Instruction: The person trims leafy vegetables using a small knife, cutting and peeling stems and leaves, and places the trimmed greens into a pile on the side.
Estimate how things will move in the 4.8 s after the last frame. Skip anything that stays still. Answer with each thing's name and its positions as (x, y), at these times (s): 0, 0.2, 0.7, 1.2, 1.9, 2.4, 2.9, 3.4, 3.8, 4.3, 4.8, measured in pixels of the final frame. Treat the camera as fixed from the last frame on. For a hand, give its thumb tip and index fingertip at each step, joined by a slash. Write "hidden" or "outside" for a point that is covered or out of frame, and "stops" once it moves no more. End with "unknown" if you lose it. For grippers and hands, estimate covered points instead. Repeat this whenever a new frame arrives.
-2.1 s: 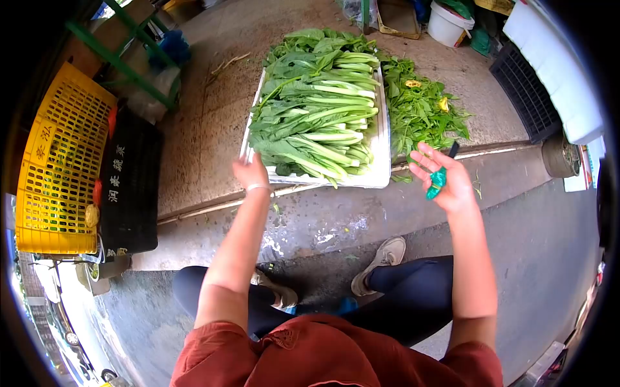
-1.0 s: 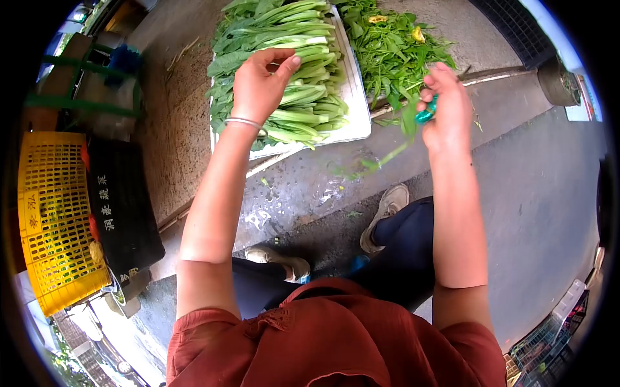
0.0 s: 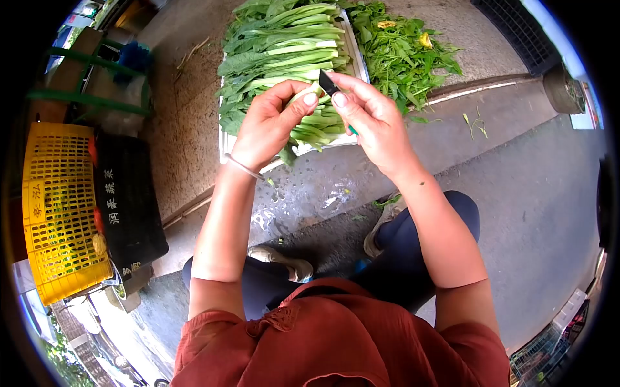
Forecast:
small knife with green handle: (334, 94) (326, 95) (361, 126) (375, 119) (267, 110) (277, 111) (323, 110) (358, 113) (311, 116) (326, 121) (338, 125)
bunch of leafy green stalks: (295, 108) (290, 110) (292, 108) (280, 128) (226, 116) (235, 137) (248, 135) (264, 101) (257, 93) (245, 92) (275, 121)
left hand: (315, 97)/(318, 97) (320, 100)/(319, 97) (317, 95)/(317, 94) (304, 136)/(313, 114) (263, 113)/(243, 83) (266, 135)/(259, 110) (268, 134)/(261, 108) (291, 90)/(291, 75) (278, 87)/(262, 71) (270, 86)/(254, 73) (298, 114)/(286, 90)
right hand: (335, 98)/(328, 82) (330, 102)/(320, 84) (342, 93)/(330, 85) (364, 81)/(350, 82) (255, 124)/(259, 84) (271, 121)/(266, 88) (315, 93)/(311, 78) (348, 79)/(343, 78) (294, 89)/(306, 81) (308, 72)/(308, 68) (315, 90)/(321, 90)

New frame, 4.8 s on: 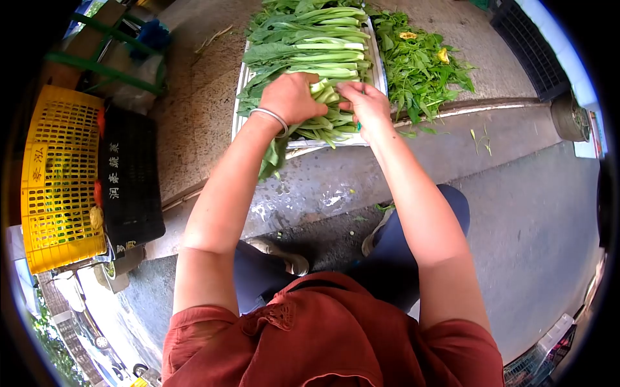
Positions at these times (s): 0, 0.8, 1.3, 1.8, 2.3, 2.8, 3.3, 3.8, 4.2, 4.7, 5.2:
small knife with green handle: (357, 124) (319, 134) (286, 144) (309, 139) (318, 154) (329, 130) (339, 121) (387, 102) (391, 99) (373, 64) (391, 96)
bunch of leafy green stalks: (305, 108) (259, 191) (230, 207) (226, 222) (243, 237) (256, 213) (209, 198) (183, 159) stops
bunch of leafy green stalks: hidden hidden hidden hidden hidden hidden hidden hidden (325, 50) (347, 53) (337, 49)
left hand: (322, 107)/(312, 84) (278, 154)/(278, 131) (266, 168)/(271, 144) (266, 172)/(274, 149) (308, 188)/(321, 153) (329, 197)/(295, 151) (239, 174)/(226, 165) (205, 127)/(186, 117) (346, 50)/(346, 37) (359, 58)/(355, 51) (356, 58)/(352, 54)
right hand: (340, 87)/(345, 89) (304, 125)/(298, 116) (289, 151)/(281, 136) (283, 157)/(286, 126) (289, 165)/(291, 152) (303, 136)/(305, 128) (309, 127)/(321, 106) (377, 80)/(368, 80) (383, 76)/(373, 84) (382, 66)/(379, 57) (393, 73)/(382, 74)

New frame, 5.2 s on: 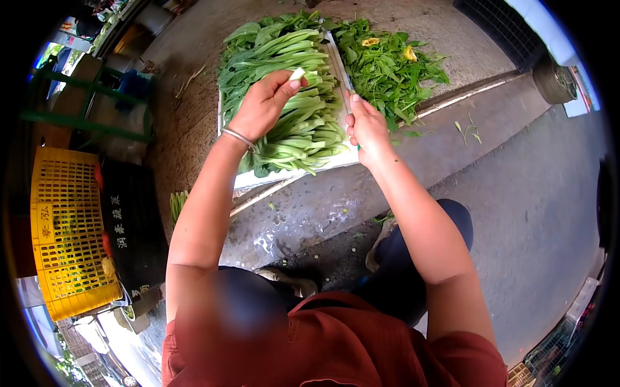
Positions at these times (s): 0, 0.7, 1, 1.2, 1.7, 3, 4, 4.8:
small knife with green handle: (353, 116) (340, 128) (330, 122) (329, 123) (317, 109) (312, 126) (373, 259) (389, 264)
bunch of leafy green stalks: (286, 85) (273, 97) (282, 96) (268, 97) (254, 116) (189, 186) (348, 249) (362, 249)
left hand: (305, 89)/(303, 84) (301, 108)/(299, 68) (294, 109)/(293, 78) (278, 109)/(270, 81) (267, 124)/(254, 95) (142, 183)/(143, 162) (350, 264)/(361, 221) (367, 259)/(370, 222)
right hand: (349, 93)/(341, 95) (330, 108)/(325, 111) (319, 111)/(320, 106) (318, 111)/(318, 105) (297, 122)/(306, 106) (291, 128)/(292, 111) (383, 270)/(369, 233) (393, 270)/(379, 238)

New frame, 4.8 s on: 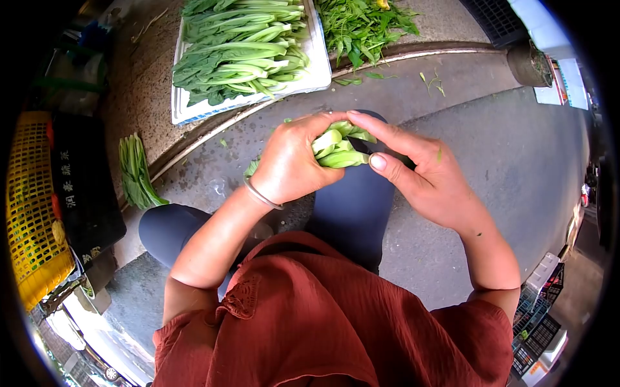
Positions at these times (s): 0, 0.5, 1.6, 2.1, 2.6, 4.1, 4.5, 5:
small knife with green handle: (373, 149) (383, 148) (367, 152) (373, 153) (372, 144) (369, 182) (366, 179) (366, 179)
bunch of leafy green stalks: (334, 147) (343, 158) (329, 153) (327, 150) (331, 150) (334, 149) (332, 150) (322, 154)
left hand: (339, 161)/(344, 116) (350, 168)/(354, 128) (333, 170)/(337, 128) (332, 169)/(340, 124) (334, 172)/(341, 129) stops
right hand: (378, 156)/(360, 117) (381, 158)/(363, 123) (363, 165)/(359, 128) (367, 161)/(359, 127) (364, 148)/(357, 111) (360, 189)/(369, 139) (361, 183)/(364, 142) (340, 183)/(366, 124)

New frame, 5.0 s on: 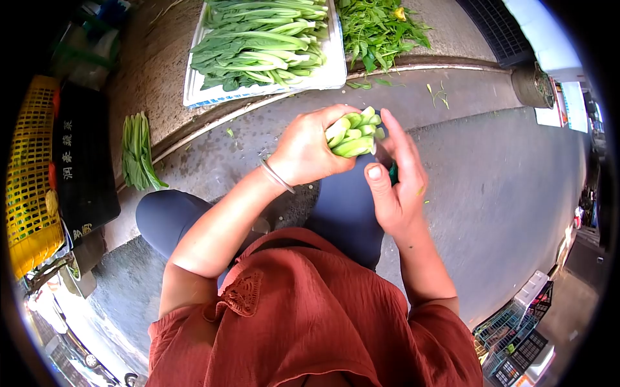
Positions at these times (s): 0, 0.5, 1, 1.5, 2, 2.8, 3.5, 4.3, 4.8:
small knife with green handle: (387, 163) (377, 164) (385, 135) (362, 100) (225, 42) (254, 102) (313, 74) (316, 73) (317, 53)
bunch of leafy green stalks: (353, 134) (351, 133) (356, 133) (312, 147) (228, 111) (110, 157) (123, 150) stops
bunch of leafy green stalks: hidden hidden hidden hidden hidden hidden hidden (261, 82) (276, 79)
left hand: (355, 156)/(359, 118) (348, 156)/(354, 117) (347, 160)/(356, 118) (324, 146)/(322, 105) (245, 119)/(186, 90) (116, 142)/(100, 134) (244, 38)/(248, 28) (280, 42)/(287, 47) (292, 38)/(301, 46)
right hand: (364, 165)/(391, 113) (365, 161)/(381, 120) (338, 144)/(369, 84) (319, 104)/(328, 95) (199, 74)/(212, 68) (242, 120)/(248, 115) (295, 65)/(297, 71) (312, 40)/(297, 37) (324, 51)/(313, 48)

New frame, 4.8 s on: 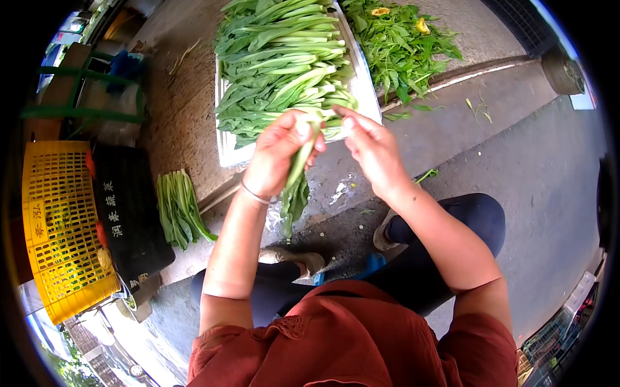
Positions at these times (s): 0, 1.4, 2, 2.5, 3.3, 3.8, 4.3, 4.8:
small knife with green handle: (341, 121) hidden (341, 145) (360, 126) (354, 118) (341, 84) (409, 64) (353, 63)
bunch of leafy green stalks: (299, 172) (277, 142) (287, 124) (274, 106) (281, 111) (215, 135) (210, 158) (183, 169)
single leafy green stalk: hidden hidden hidden hidden hidden (278, 91) (339, 123) (347, 151)
left hand: (306, 119)/(319, 122) (300, 124)/(294, 111) (320, 121)/(316, 103) (313, 98)/(307, 78) (307, 117)/(304, 101) (217, 107)/(202, 101) (159, 128)/(168, 128) (103, 156)/(111, 149)
right hand: (347, 121)/(336, 111) (332, 110)/(323, 99) (333, 111)/(327, 116) (361, 102)/(366, 92) (346, 91)/(340, 94) (321, 76)/(316, 77) (407, 32)/(393, 33) (331, 59)/(322, 68)

